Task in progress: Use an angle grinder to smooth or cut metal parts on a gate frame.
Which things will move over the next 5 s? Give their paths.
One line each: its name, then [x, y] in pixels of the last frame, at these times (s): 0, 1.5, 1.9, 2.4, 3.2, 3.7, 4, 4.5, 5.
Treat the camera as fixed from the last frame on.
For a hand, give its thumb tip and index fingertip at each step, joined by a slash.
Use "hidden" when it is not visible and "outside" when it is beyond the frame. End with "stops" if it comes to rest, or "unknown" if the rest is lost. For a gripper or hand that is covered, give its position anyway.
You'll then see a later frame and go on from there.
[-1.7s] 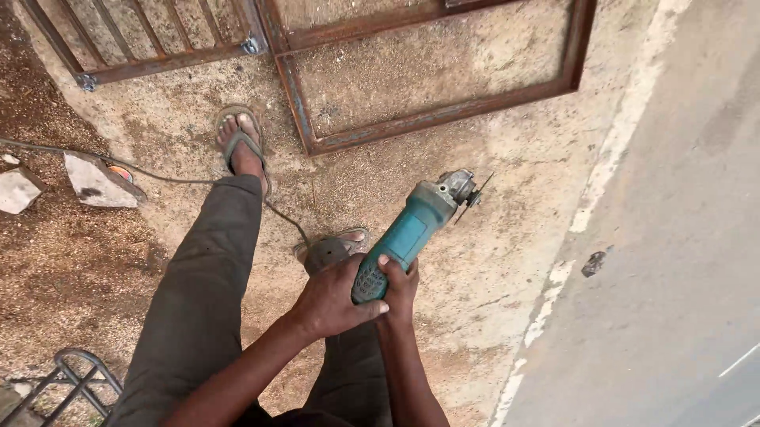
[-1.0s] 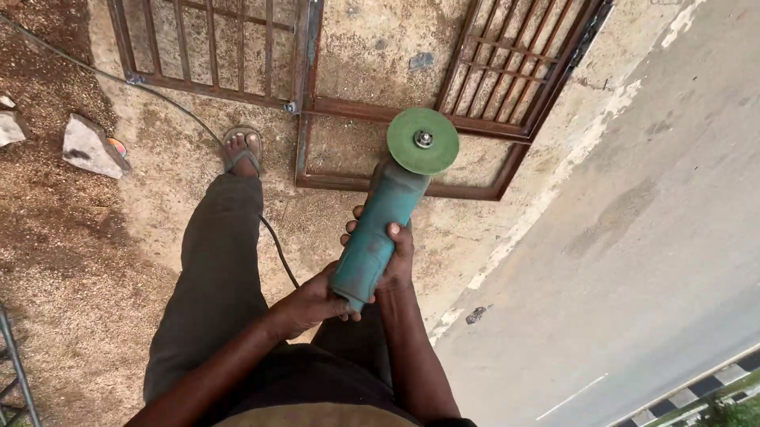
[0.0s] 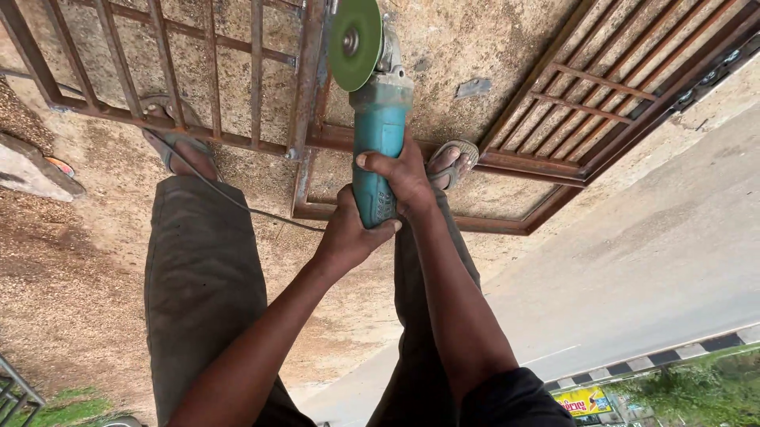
teal angle grinder with green disc and power cord: [378, 113] [376, 116] [375, 116] [373, 117] [372, 136] [376, 127] [373, 122] [372, 117] [370, 115]
left hand: [394, 226]/[357, 185] [399, 220]/[368, 182] [398, 220]/[367, 183] [395, 221]/[365, 186] [395, 236]/[377, 203] [397, 227]/[373, 188] [398, 225]/[372, 185] stops
right hand: [361, 162]/[374, 128] [362, 159]/[380, 119] [360, 159]/[376, 118] [358, 162]/[375, 125] [362, 178]/[376, 141] [364, 166]/[377, 128] [361, 164]/[374, 126] [358, 160]/[377, 122] [355, 160]/[374, 120]

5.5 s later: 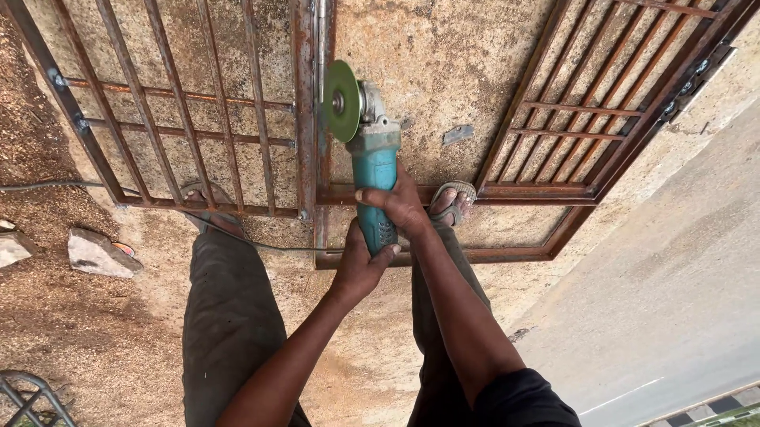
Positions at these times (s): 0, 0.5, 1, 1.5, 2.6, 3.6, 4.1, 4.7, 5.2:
teal angle grinder with green disc and power cord: [372, 154] [367, 134] [368, 134] [367, 136] [376, 135] [368, 128] stops
left hand: [396, 247]/[371, 216] [394, 230]/[367, 196] [394, 230]/[363, 196] [395, 230]/[365, 197] [399, 238]/[362, 200] [396, 225]/[361, 192] stops
right hand: [360, 197]/[374, 161] [358, 176]/[370, 141] [358, 176]/[370, 141] [359, 176]/[371, 141] [370, 180]/[375, 153] [361, 171]/[372, 136] stops

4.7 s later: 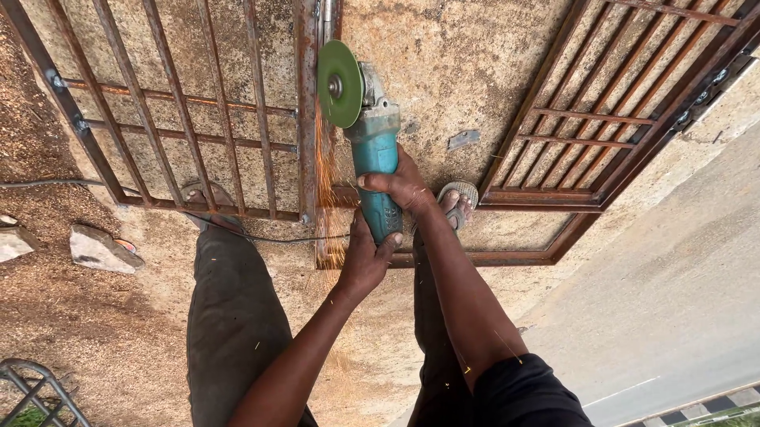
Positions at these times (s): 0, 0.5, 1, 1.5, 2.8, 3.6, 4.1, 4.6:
teal angle grinder with green disc and power cord: [372, 140] [372, 140] [388, 126] [372, 135] [371, 126] [377, 90] [377, 85] [378, 92]
left hand: [399, 235]/[365, 200] [398, 236]/[364, 202] [406, 232]/[361, 186] [402, 230]/[356, 180] [394, 223]/[350, 176] [405, 197]/[353, 154] [403, 192]/[353, 149] [403, 197]/[354, 155]
right hand: [363, 182]/[374, 146] [363, 182]/[372, 145] [377, 173]/[382, 140] [368, 178]/[377, 142] [361, 169]/[374, 134] [368, 142]/[377, 105] [366, 134]/[379, 96] [366, 140]/[379, 103]

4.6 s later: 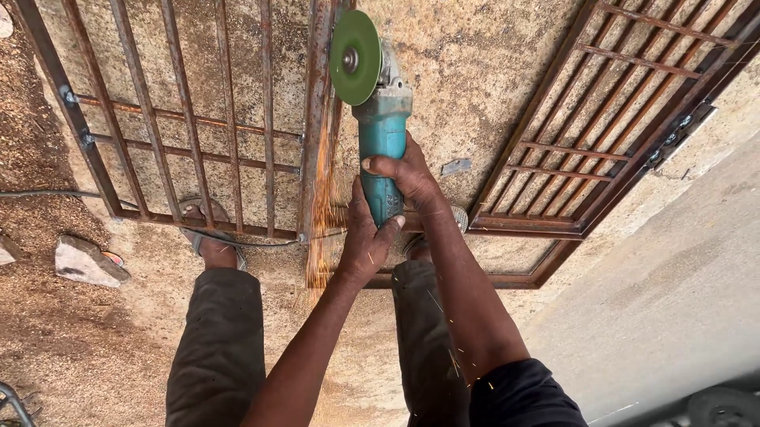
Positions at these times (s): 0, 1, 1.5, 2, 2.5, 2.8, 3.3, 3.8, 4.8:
teal angle grinder with green disc and power cord: [380, 120] [378, 117] [377, 117] [375, 125] [376, 170] [377, 134] [374, 125] [374, 128] [372, 118]
left hand: [400, 220]/[355, 178] [398, 215]/[352, 175] [397, 217]/[352, 175] [394, 214]/[349, 172] [394, 263]/[357, 216] [392, 237]/[353, 186] [395, 222]/[350, 180] [396, 223]/[350, 183] [396, 211]/[350, 170]
right hand: [368, 164]/[380, 130] [366, 163]/[378, 130] [365, 161]/[376, 126] [363, 158]/[374, 123] [365, 212]/[374, 174] [363, 180]/[373, 146] [365, 166]/[372, 132] [367, 170]/[372, 135] [368, 155]/[370, 122]

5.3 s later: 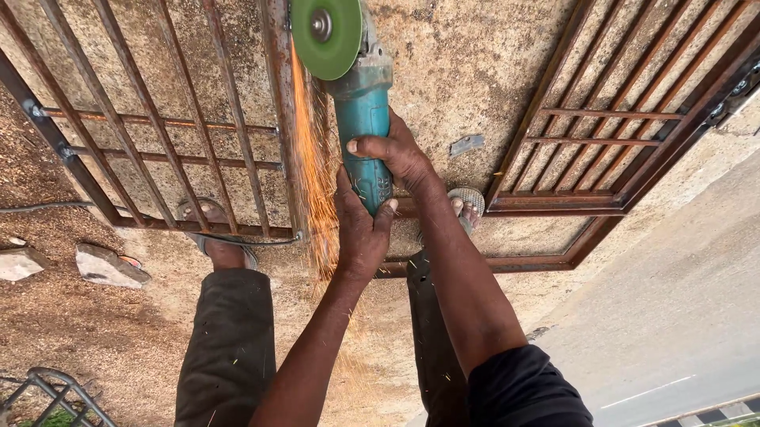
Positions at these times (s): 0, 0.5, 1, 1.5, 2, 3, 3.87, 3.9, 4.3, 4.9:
teal angle grinder with green disc and power cord: [359, 98] [363, 119] [371, 228] [355, 205] [352, 203] [353, 203] [354, 198] [354, 197] [354, 199] [370, 241]
left hand: [391, 202]/[338, 170] [395, 220]/[348, 174] [390, 297]/[364, 261] [363, 228]/[344, 207] [367, 215]/[345, 197] [365, 213]/[345, 196] [363, 209]/[347, 191] [363, 209]/[347, 191] [363, 209]/[348, 193] [373, 258]/[351, 231]
right hand: [354, 144]/[358, 105] [358, 167]/[366, 124] [374, 257]/[370, 217] [357, 243]/[363, 188] [357, 241]/[359, 186] [360, 240]/[358, 183] [359, 235]/[361, 179] [359, 235]/[361, 179] [360, 235]/[360, 179] [375, 280]/[376, 224]

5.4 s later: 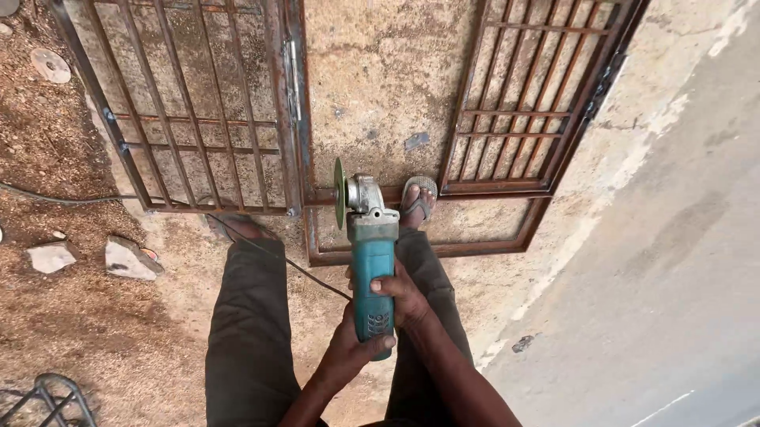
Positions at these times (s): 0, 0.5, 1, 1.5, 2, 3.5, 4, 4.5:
teal angle grinder with green disc and power cord: [372, 255] [365, 208] [346, 62] [329, 44] [319, 55] [337, 54] [327, 54] [324, 44]
left hand: [387, 332]/[357, 290] [247, 398]/[243, 342] [367, 158]/[297, 98] [353, 111]/[299, 72] [341, 115]/[299, 84] [358, 126]/[310, 84] [347, 118]/[298, 74] [342, 104]/[293, 75]
right hand: [375, 284]/[358, 254] [380, 244]/[345, 216] [352, 53]/[325, 70] [331, 40]/[303, 64] [313, 59]/[298, 70] [344, 56]/[307, 74] [330, 50]/[299, 71] [322, 39]/[302, 61]

